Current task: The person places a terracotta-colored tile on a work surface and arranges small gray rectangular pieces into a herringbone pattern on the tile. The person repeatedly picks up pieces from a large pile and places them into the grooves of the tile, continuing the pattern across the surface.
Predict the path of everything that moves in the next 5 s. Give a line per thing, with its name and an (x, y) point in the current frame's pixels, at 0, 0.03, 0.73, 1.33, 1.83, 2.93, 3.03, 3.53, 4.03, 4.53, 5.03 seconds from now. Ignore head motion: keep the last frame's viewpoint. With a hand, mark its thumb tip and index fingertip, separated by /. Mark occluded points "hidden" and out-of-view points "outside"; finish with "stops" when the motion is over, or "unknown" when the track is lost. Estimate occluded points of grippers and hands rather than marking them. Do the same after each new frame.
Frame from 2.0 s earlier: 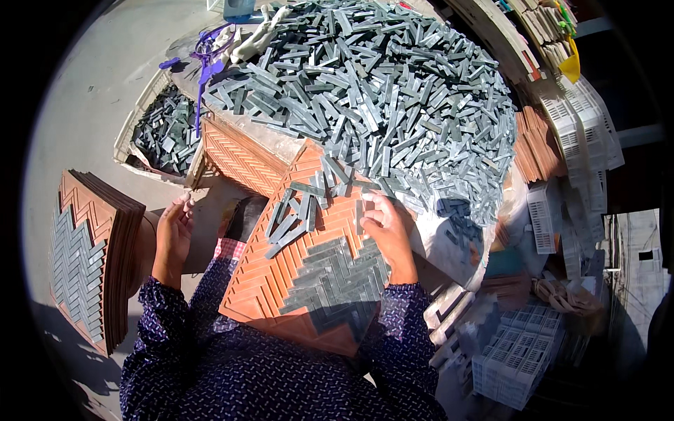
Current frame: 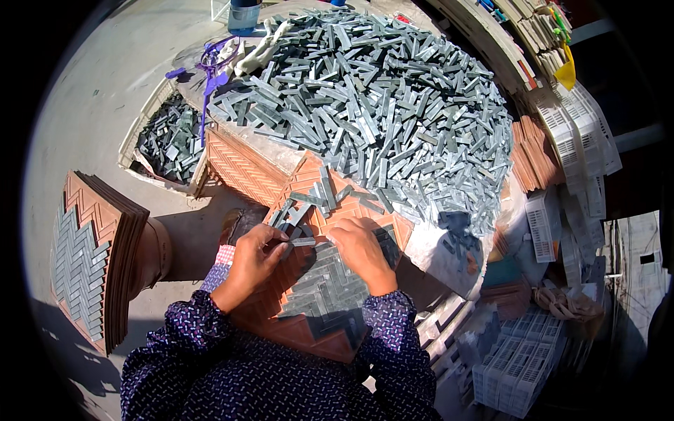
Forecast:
gray stone strip: (302, 242) (302, 242) (326, 236) hidden hidden hidden hidden hidden hidden hidden hidden
gray stone strip: (343, 194) (343, 194) (343, 194) (345, 196) (383, 229) hidden hidden hidden hidden hidden hidden
gray stone strip: (372, 206) (372, 206) (372, 206) (372, 206) (372, 206) (360, 204) (356, 210) (349, 226) (348, 241) stops
gray stone strip: (363, 196) (363, 196) (363, 196) (363, 196) (363, 196) (363, 196) (363, 196) (363, 196) (362, 193) (359, 222) (359, 223)
left hand: (283, 247)/(282, 240) (283, 248)/(283, 240) (307, 259)/(314, 245) (315, 255)/(323, 241) (324, 239)/(324, 229) (314, 244)/(320, 231) (314, 246)/(319, 234) (317, 239)/(329, 226) (312, 246)/(320, 235) (316, 246)/(320, 239) (316, 244)/(327, 229)
right hand: (335, 239)/(333, 235) (335, 239)/(333, 234) (341, 237)/(338, 227) (332, 202)/(340, 199) (360, 246)/(362, 244) (356, 213)/(362, 202) (353, 216)/(356, 203) (353, 231)/(353, 218) (362, 199)/(363, 184) (359, 215)/(357, 208) (376, 207)/(379, 194)

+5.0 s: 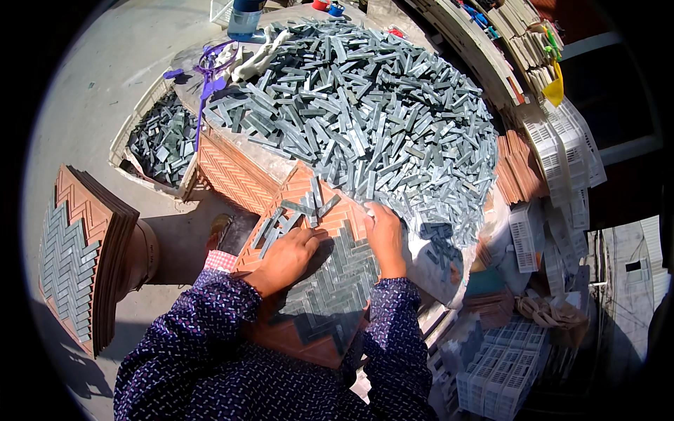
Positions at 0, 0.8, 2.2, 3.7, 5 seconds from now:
gray stone strip: (368, 209) (337, 227) hidden (329, 229) hidden
gray stone strip: (329, 205) (329, 205) (327, 207) (333, 223) hidden
gray-green stone strip: hidden hidden hidden (264, 264) (218, 200)
left hand: (308, 252)/(318, 238) (309, 253)/(319, 240) (307, 254)/(318, 240) (263, 284)/(265, 278) (200, 198)/(208, 196)
right hand: (365, 217)/(368, 205) (348, 217)/(351, 219) (329, 214)/(327, 205) (347, 217)/(345, 210) (311, 213)/(315, 205)

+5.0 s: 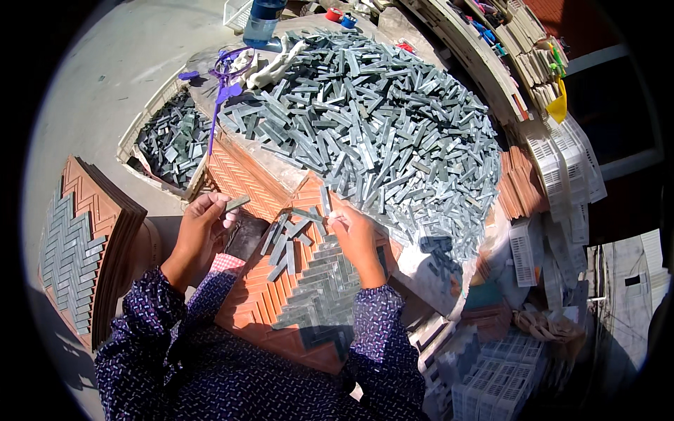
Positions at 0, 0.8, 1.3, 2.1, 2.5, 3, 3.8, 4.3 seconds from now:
terracotta herringbone mold tile: (313, 279) (313, 279) (313, 279) (318, 273) (320, 274) (339, 277) (344, 275) (310, 276)
light gray stone strip: (325, 200) (341, 230) stops
left hand: (220, 200)/(228, 198) (189, 203)/(192, 203) (232, 219)/(235, 220) (234, 226)/(238, 228) (246, 252)/(247, 246) (351, 247)/(365, 231) (287, 240)/(283, 237) (269, 285)/(265, 270)
right hand: (327, 221)/(331, 214) (350, 222)/(348, 217) (357, 223)/(359, 220) (370, 223)/(373, 220) (376, 257)/(377, 249) (354, 298)/(355, 293) (365, 311)/(371, 309) (289, 264)/(300, 247)

